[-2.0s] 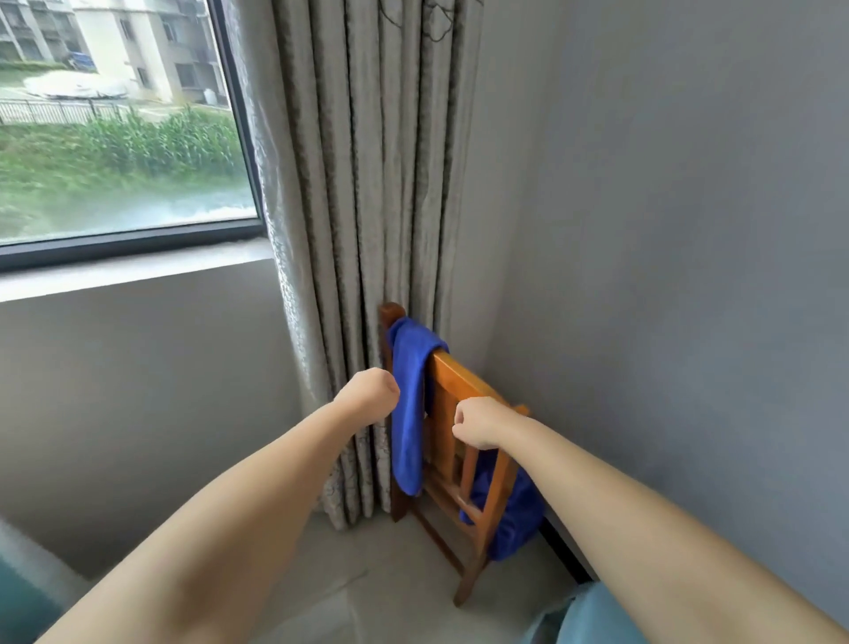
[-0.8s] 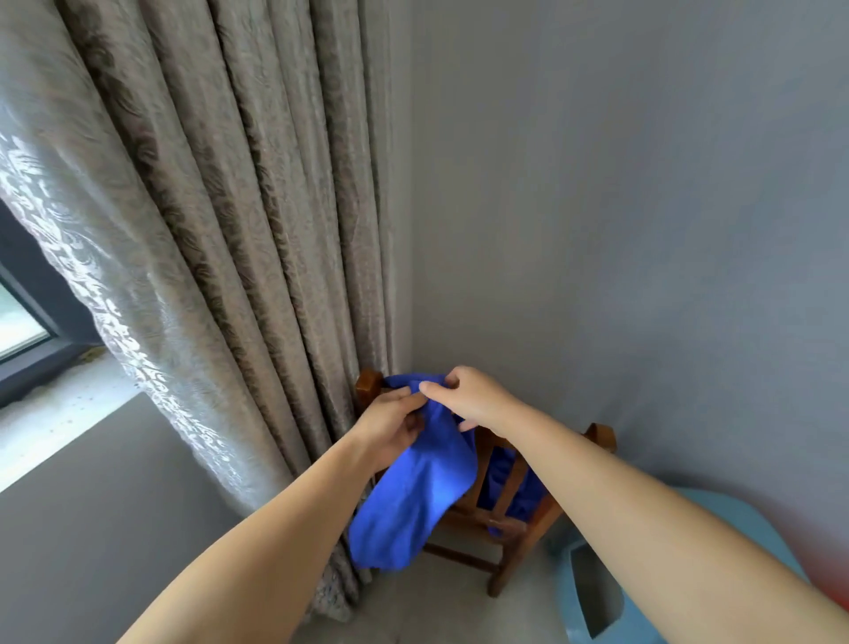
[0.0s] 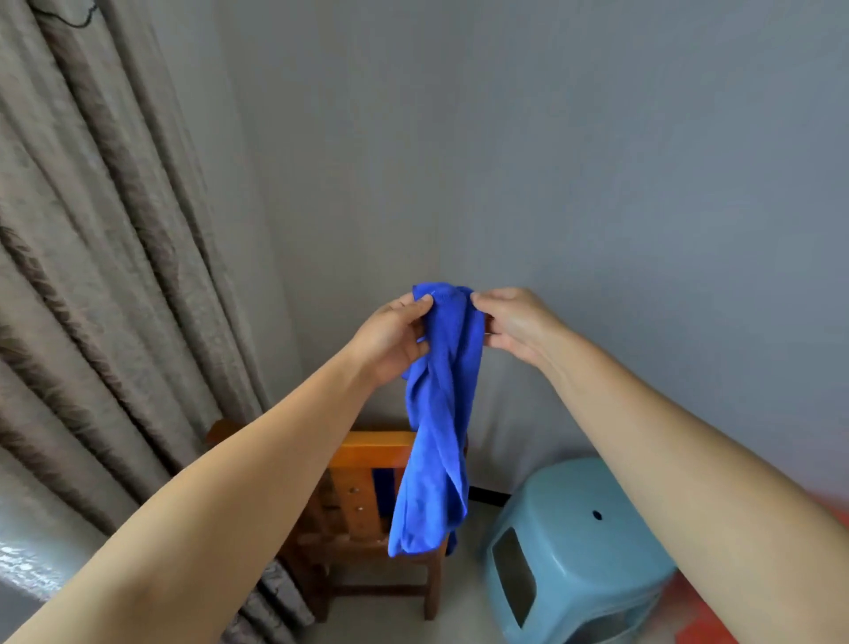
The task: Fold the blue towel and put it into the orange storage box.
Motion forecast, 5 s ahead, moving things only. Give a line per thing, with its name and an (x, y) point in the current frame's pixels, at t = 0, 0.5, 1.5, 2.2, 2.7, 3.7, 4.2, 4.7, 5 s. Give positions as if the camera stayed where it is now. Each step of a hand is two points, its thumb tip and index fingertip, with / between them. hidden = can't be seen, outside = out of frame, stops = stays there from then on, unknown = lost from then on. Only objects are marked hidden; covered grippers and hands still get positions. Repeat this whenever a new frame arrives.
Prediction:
blue towel: (440, 398) (606, 321) (685, 344) (675, 353) (705, 351) (720, 375) (680, 370) (674, 349) (664, 358)
left hand: (434, 299)/(453, 296) (581, 233)/(582, 242) (647, 285)/(685, 312) (618, 255)/(620, 263) (599, 292)/(610, 297) (619, 320)/(630, 314) (586, 307)/(588, 315) (570, 290)/(577, 295) (569, 310)/(575, 314)
right hand: (469, 298)/(463, 305) (643, 285)/(654, 281) (702, 328)/(732, 328) (830, 322)/(823, 329) (848, 325)/outside outside (806, 342)/(809, 360) (786, 332)/(783, 327) (766, 342)/(765, 338)

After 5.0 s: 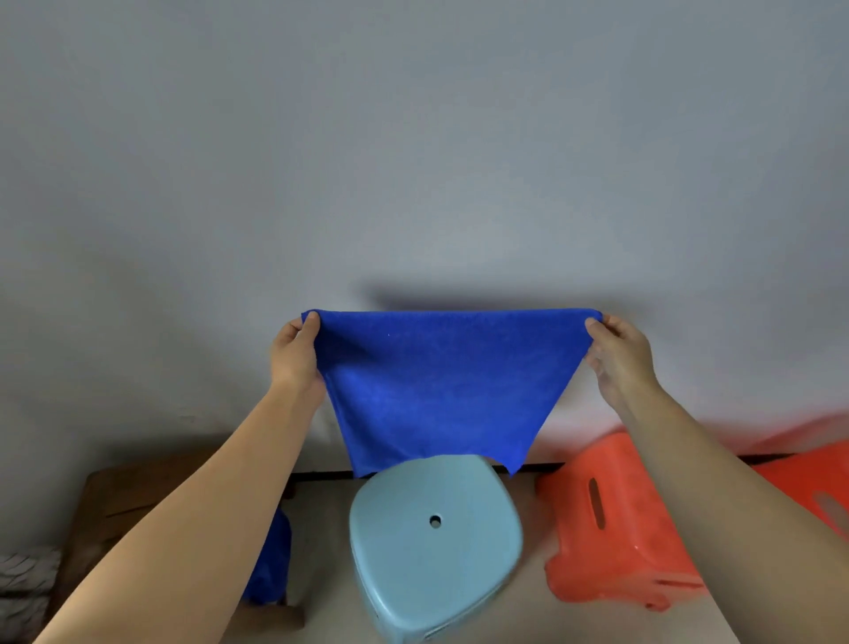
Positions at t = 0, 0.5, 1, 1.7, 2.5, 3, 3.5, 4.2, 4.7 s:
blue towel: (444, 382) (454, 451) (447, 569) (441, 561) (412, 549) (395, 547) (417, 538) outside outside
left hand: (318, 317)/(320, 326) (327, 445)/(331, 453) (335, 568)/(339, 577) (355, 510)/(356, 516) (359, 532)/(359, 529) (371, 528)/(366, 530) (399, 498)/(408, 492) outside outside
right hand: (584, 324)/(581, 320) (586, 443)/(589, 437) (569, 576)/(566, 570) (518, 518)/(514, 520) (449, 507)/(441, 486) (383, 537)/(385, 511) (458, 513)/(437, 536) outside outside

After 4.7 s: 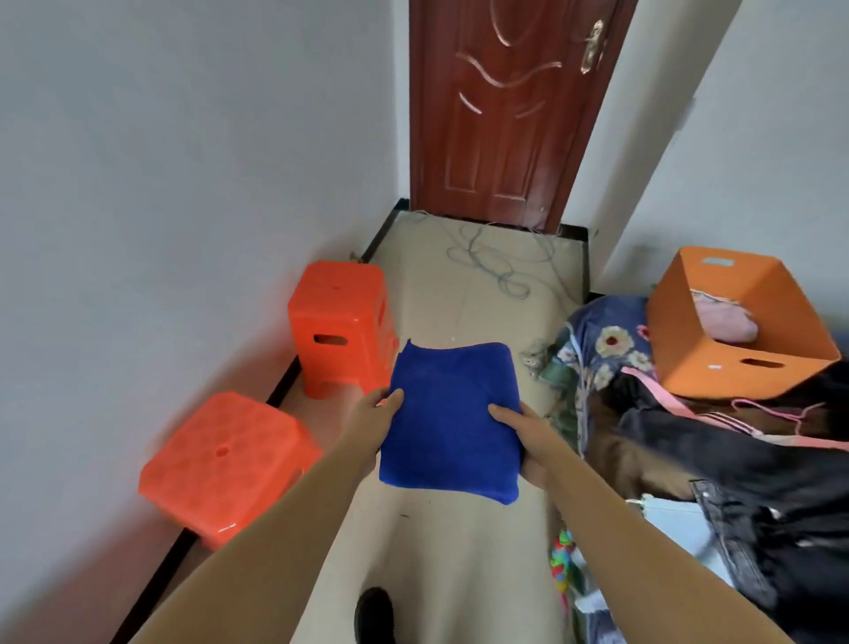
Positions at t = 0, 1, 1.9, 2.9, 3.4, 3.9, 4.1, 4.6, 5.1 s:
blue towel: (451, 420) (725, 225) (705, 384) (732, 277) hidden hidden hidden hidden hidden
left hand: (403, 393)/(408, 392) (701, 213)/(705, 217) (722, 344)/(709, 343) (669, 185)/(665, 190) (444, 153)/(437, 154) (194, 290)/(180, 297) (117, 461)/(104, 475) outside outside
right hand: (483, 407)/(482, 393) (745, 246)/(749, 243) (740, 382)/(750, 403) (707, 193)/(704, 193) (487, 166)/(483, 168) (250, 259)/(240, 266) (161, 391)/(145, 401) outside outside

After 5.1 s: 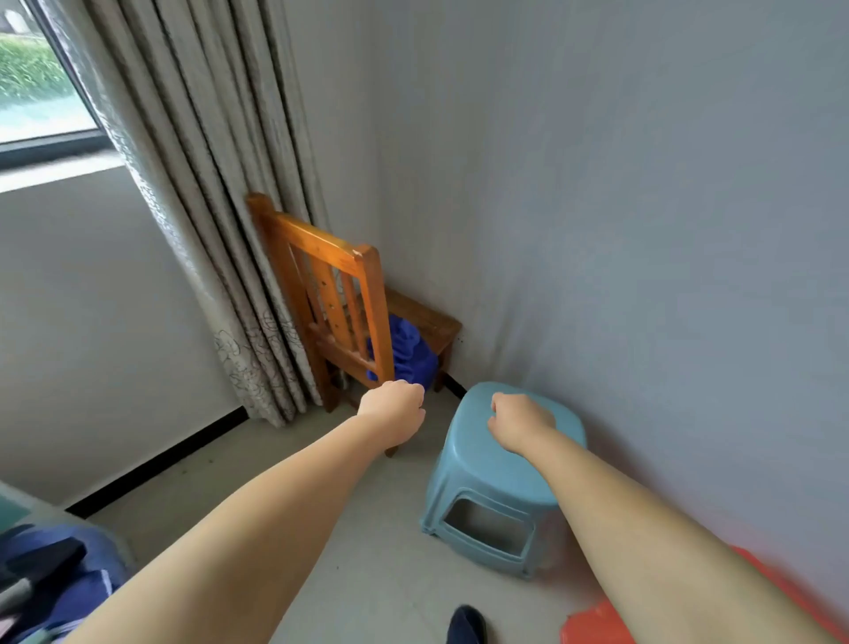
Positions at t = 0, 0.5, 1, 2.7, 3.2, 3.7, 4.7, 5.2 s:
blue towel: (409, 352) (409, 352) (409, 352) (516, 300) (535, 322) (537, 317) (552, 307) (549, 297)
left hand: (421, 402)/(412, 402) (434, 367)/(428, 372) (424, 363)/(415, 341) (494, 228)/(504, 241) (527, 234)/(540, 249) (538, 237)/(548, 246) (509, 290)/(512, 302) (491, 224)/(492, 228)
right hand: (506, 414)/(497, 414) (484, 371)/(482, 366) (466, 393)/(471, 395) (517, 273)/(522, 271) (582, 308)/(566, 306) (576, 274)/(572, 283) (649, 228)/(641, 221) (661, 246)/(656, 243)

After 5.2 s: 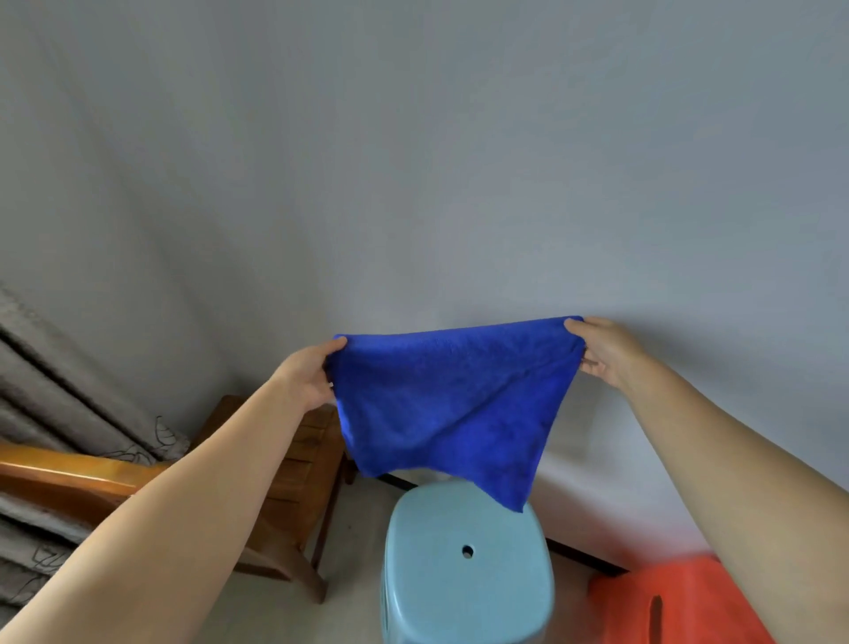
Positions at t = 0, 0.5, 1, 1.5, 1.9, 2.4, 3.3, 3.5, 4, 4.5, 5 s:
blue towel: (454, 402) (463, 403) (494, 428) (474, 392) (459, 397) (473, 405) (485, 471) (477, 534) (473, 569) (473, 577) (464, 564)
left hand: (351, 345)/(354, 348) (363, 370)/(371, 364) (369, 385)/(365, 391) (365, 345)/(366, 347) (345, 333)/(348, 331) (350, 348)/(359, 349) (366, 449)/(376, 458) (364, 530)/(366, 542) (389, 517)/(390, 525) (397, 554)/(387, 557) (395, 551)/(398, 561)
right hand: (564, 325)/(560, 324) (595, 328)/(600, 333) (615, 325)/(619, 333) (601, 339)/(598, 344) (577, 349)/(572, 343) (591, 354)/(592, 359) (597, 449)/(593, 451) (595, 530)/(593, 534) (561, 538)/(558, 538) (542, 556)/(545, 563) (508, 540)/(507, 535)

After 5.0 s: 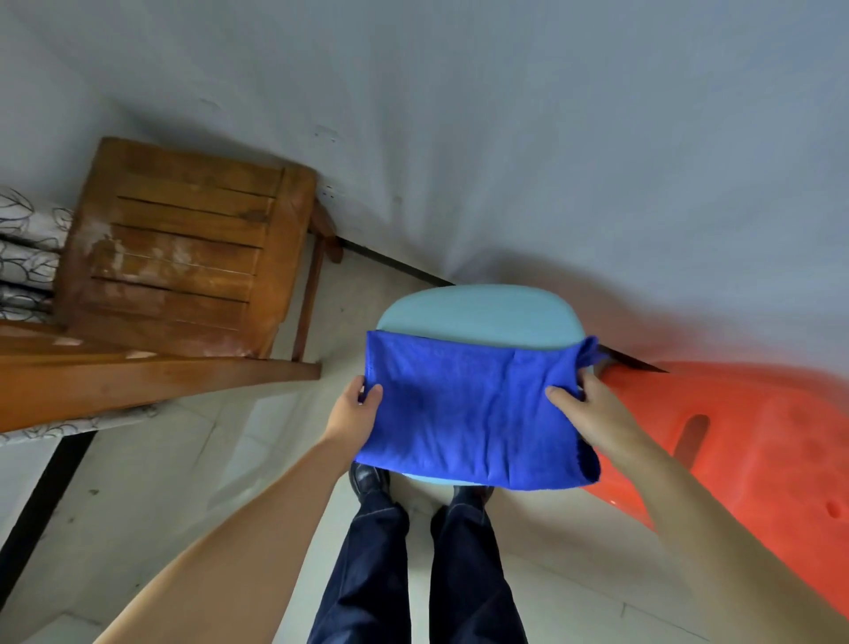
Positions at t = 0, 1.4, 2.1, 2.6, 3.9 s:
blue towel: (478, 412) (492, 389) outside hidden hidden
left hand: (379, 385)/(384, 396) (455, 340)/(469, 323) outside unknown
right hand: (549, 388)/(547, 381) (557, 363)/(522, 362) outside unknown

